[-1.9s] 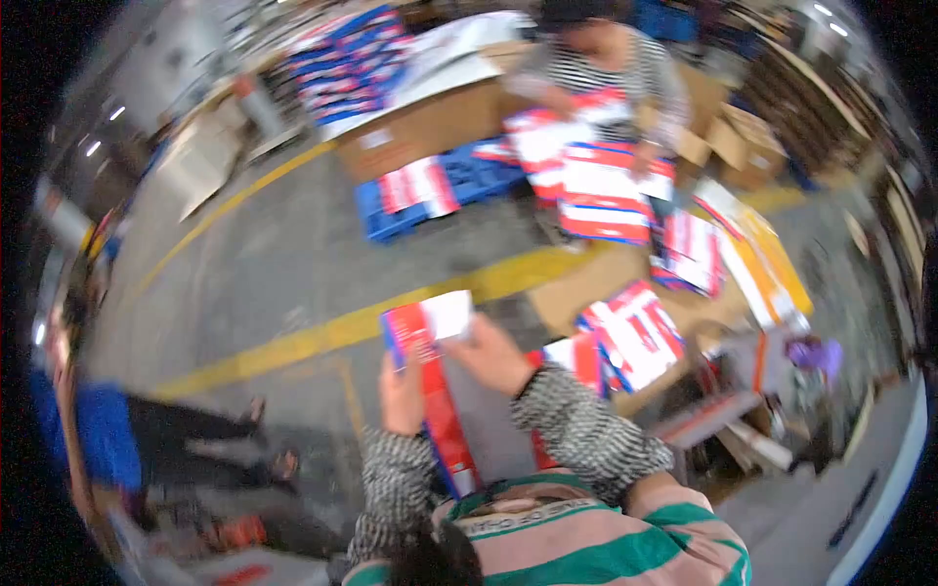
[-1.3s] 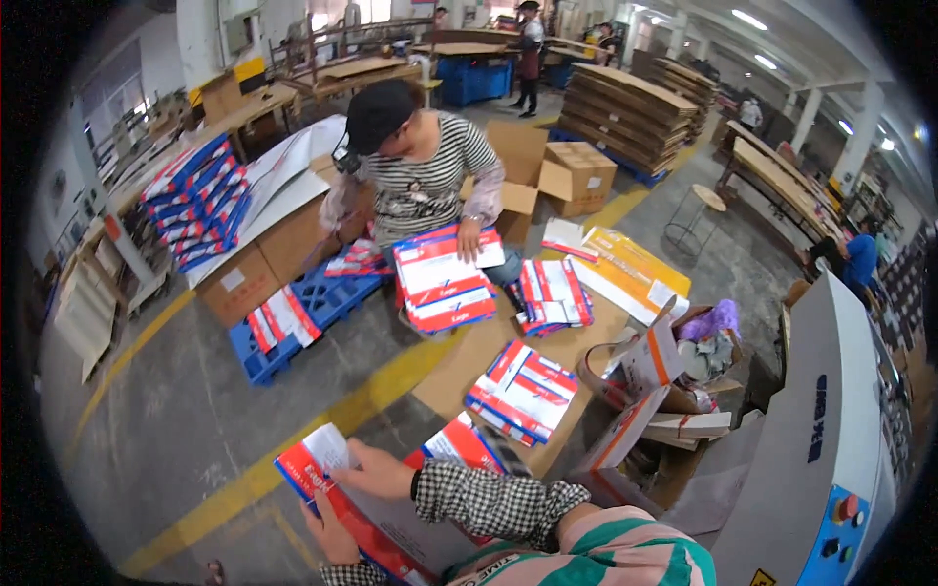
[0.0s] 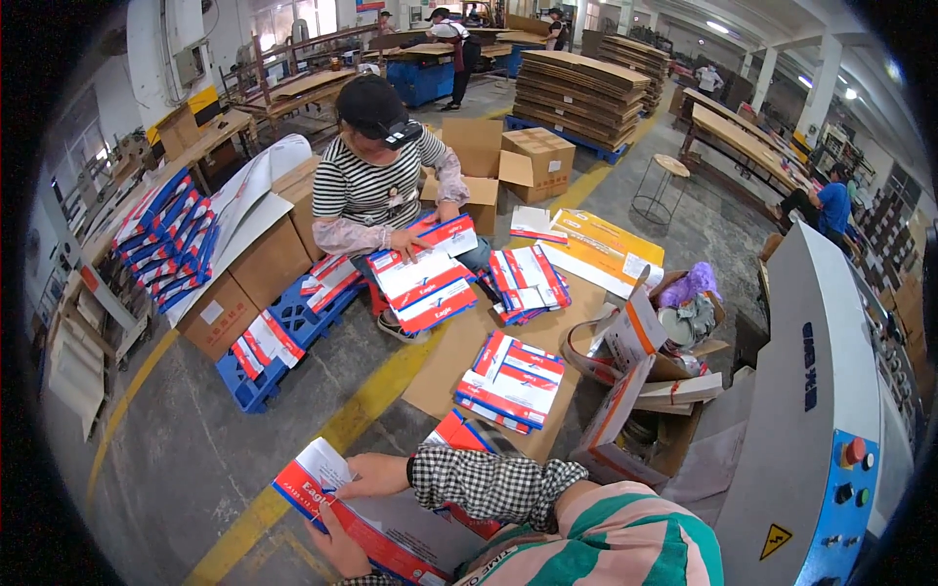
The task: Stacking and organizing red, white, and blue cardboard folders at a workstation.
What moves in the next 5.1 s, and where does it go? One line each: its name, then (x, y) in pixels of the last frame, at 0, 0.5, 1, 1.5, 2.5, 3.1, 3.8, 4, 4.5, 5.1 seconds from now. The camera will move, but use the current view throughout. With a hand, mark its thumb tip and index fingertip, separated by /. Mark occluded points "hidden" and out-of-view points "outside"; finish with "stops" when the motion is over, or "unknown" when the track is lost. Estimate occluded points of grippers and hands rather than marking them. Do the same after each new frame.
stack of red, white and blue Eagle cardboard folders: (403, 517) (399, 517) (399, 511) (393, 509) (394, 512) (364, 474) (397, 457) (428, 477) (439, 489) (432, 479)
left hand: (317, 510)/(317, 501) (323, 508)/(323, 502) (346, 504)/(345, 503) (333, 501)/(331, 500) (310, 501)/(309, 487) (292, 512)/(298, 493) (324, 544)/(342, 534) (362, 550)/(371, 544) (387, 556)/(379, 551) (378, 547)/(379, 550)
right hand: (339, 496)/(341, 487) (345, 493)/(341, 483) (348, 482)/(352, 474) (345, 474)/(357, 464) (327, 481)/(350, 465) (416, 405)/(425, 381) (462, 429)/(453, 419) (487, 444)/(484, 436) (497, 460)/(501, 443) (482, 459)/(485, 435)

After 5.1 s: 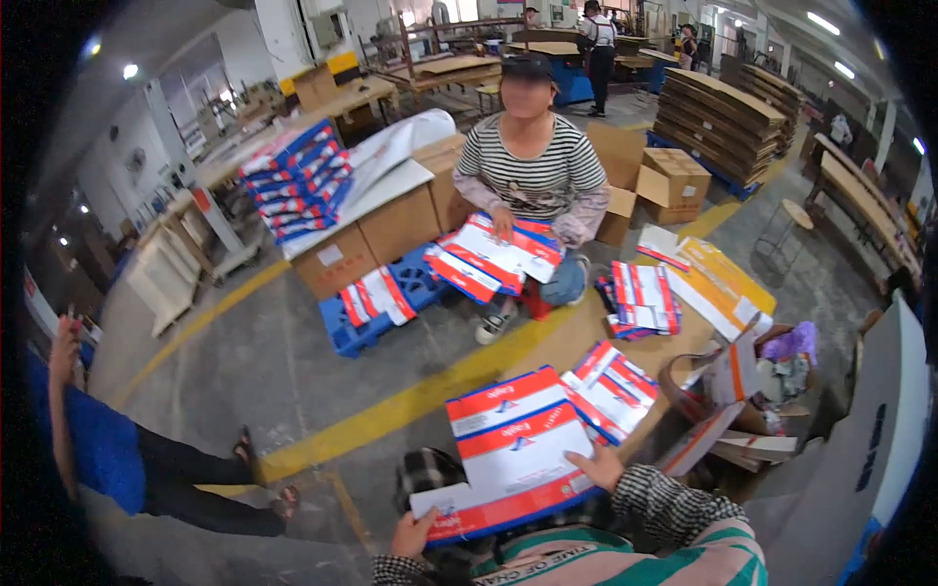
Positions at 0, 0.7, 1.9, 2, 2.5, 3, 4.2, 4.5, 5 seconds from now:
stack of red, white and blue Eagle cardboard folders: (513, 461) (515, 461) (510, 458) (507, 460) (505, 461) (501, 466) (538, 487) (526, 479) (533, 470)
left hand: (434, 510)/(431, 514) (438, 509)/(428, 517) (426, 507)/(422, 515) (425, 510)/(420, 518) (419, 512)/(420, 518) (413, 508)/(407, 515) (399, 501)/(402, 488) stops
right hand: (567, 455)/(576, 433) (575, 457)/(581, 445) (572, 453)/(583, 446) (571, 454)/(580, 446) (568, 456)/(580, 451) (565, 462)/(580, 462) (578, 432)/(563, 406) (583, 410)/(571, 401) (571, 436)/(567, 405)

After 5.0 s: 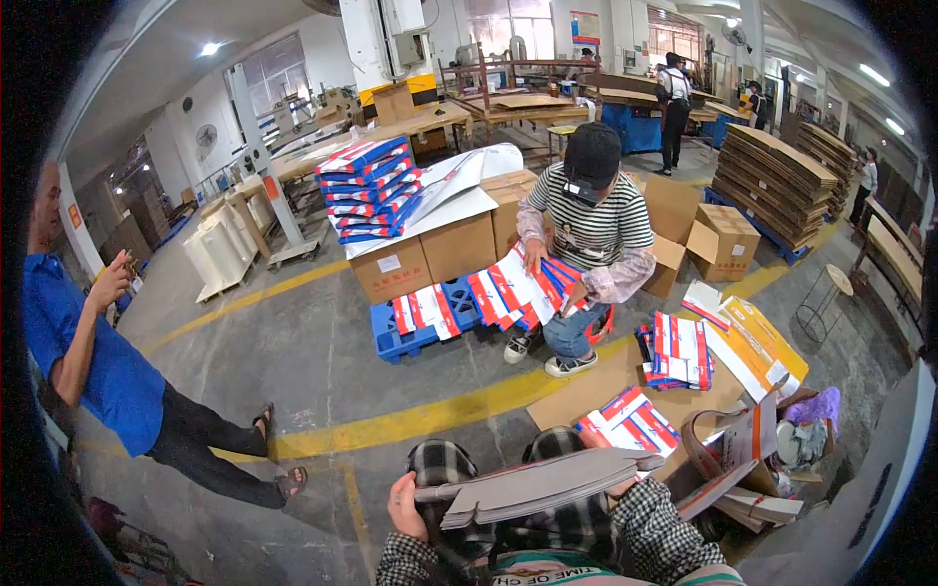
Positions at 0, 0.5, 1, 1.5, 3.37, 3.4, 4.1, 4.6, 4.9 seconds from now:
stack of red, white and blue Eagle cardboard folders: (539, 485) (537, 492) (524, 450) (541, 462) (510, 463) (508, 459) (532, 505) (524, 505) (528, 497)
left hand: (407, 482)/(412, 475) (402, 484)/(411, 474) (423, 481)/(423, 494) (408, 490)/(397, 495) (462, 438)/(459, 426) (457, 436)/(455, 425) (443, 541)/(440, 552) (446, 528)/(427, 530) (438, 524)/(417, 515)
right hand: (582, 459)/(585, 431) (588, 445)/(586, 429) (580, 467)/(585, 456) (589, 472)/(601, 471) (491, 359)/(500, 367) (482, 382)/(499, 392) (485, 516)/(493, 499) (493, 431)/(490, 426) (531, 418)/(541, 404)

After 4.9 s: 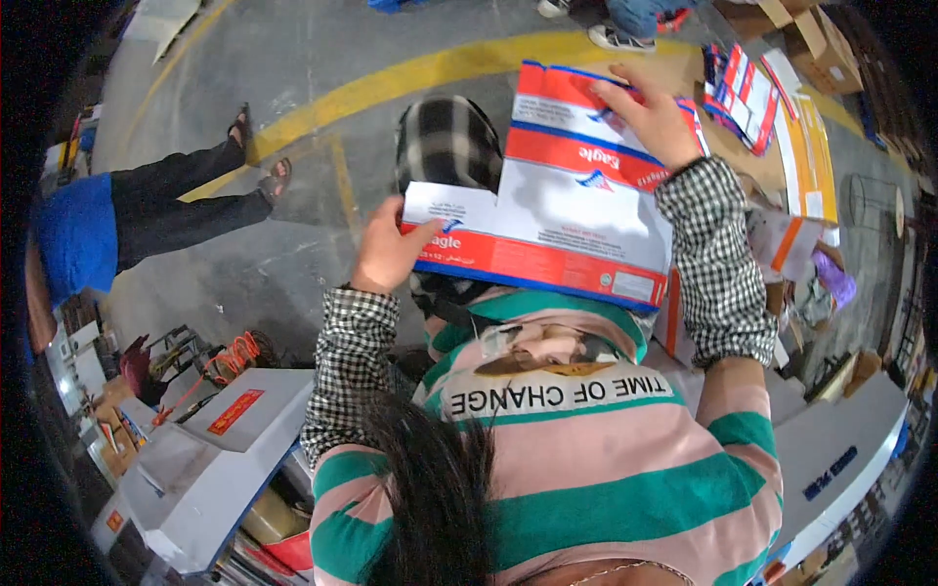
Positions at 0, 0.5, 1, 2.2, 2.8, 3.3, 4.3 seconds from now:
stack of red, white and blue Eagle cardboard folders: (572, 202) (576, 213) (578, 192) (591, 198) stops
left hand: (441, 226)/(414, 209) (467, 242)/(450, 177) (477, 237)/(461, 187) (463, 210)/(451, 185) (448, 184)/(453, 184) (458, 211)/(459, 190) (470, 165)/(464, 161)
right hand: (602, 90)/(612, 75) (591, 137)/(627, 86) (544, 141)/(561, 90) (502, 240)/(510, 221) (490, 234)/(489, 203) (507, 254)/(505, 231) (521, 242)/(507, 208)

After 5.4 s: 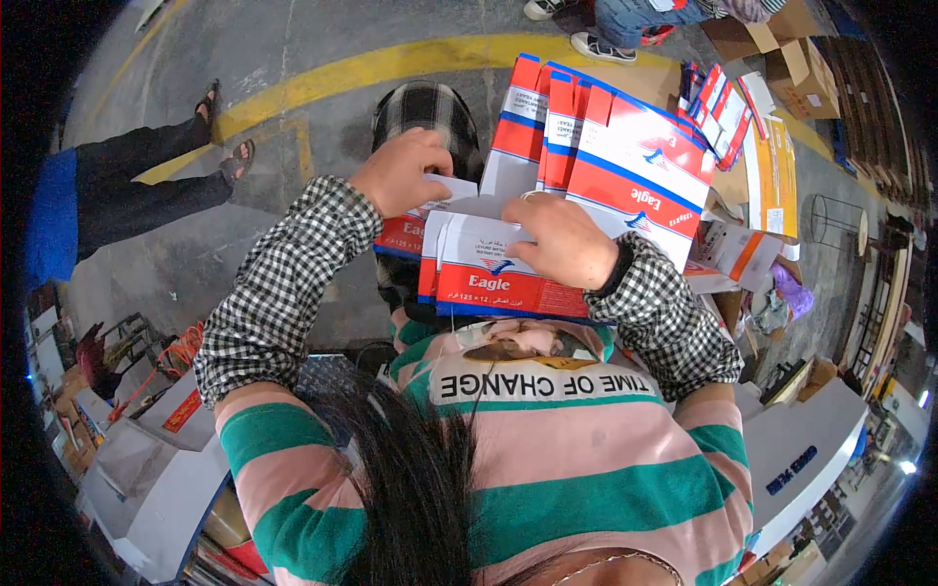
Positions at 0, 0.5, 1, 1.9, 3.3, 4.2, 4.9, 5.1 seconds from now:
left hand: (442, 196)/(439, 179) (454, 179)/(445, 173) (473, 198)/(463, 187) (460, 193)/(452, 184) (454, 192)/(449, 177) (444, 197)/(442, 172) (454, 184)/(440, 177) (457, 179)/(444, 176)

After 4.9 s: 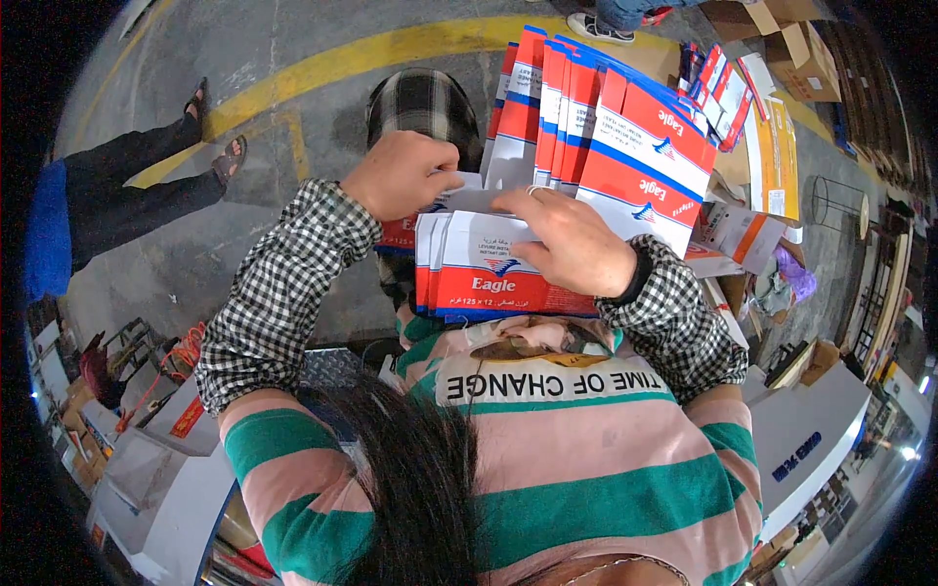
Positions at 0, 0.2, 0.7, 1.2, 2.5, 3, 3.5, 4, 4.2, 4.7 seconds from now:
stack of red, white and blue Eagle cardboard folders: (572, 188) (572, 187) (567, 186) (567, 186) (566, 189) (572, 196) (562, 188) (556, 172) (561, 171) (560, 160)
left hand: (457, 180)/(442, 173) (460, 174)/(446, 171) (452, 175)/(446, 169) (440, 187)/(435, 167) (453, 189)/(443, 176) (436, 196)/(443, 176) (446, 197)/(445, 184) (446, 196)/(441, 196) (445, 188)/(452, 188) (438, 181)/(444, 186)
right hand: (522, 243)/(506, 207) (524, 245)/(507, 214) (526, 249)/(501, 215) (529, 242)/(518, 217) (522, 252)/(504, 219) (524, 269)/(511, 242) (505, 245)/(497, 209) (493, 238)/(472, 203) (492, 231)/(468, 192) (491, 238)/(469, 201)

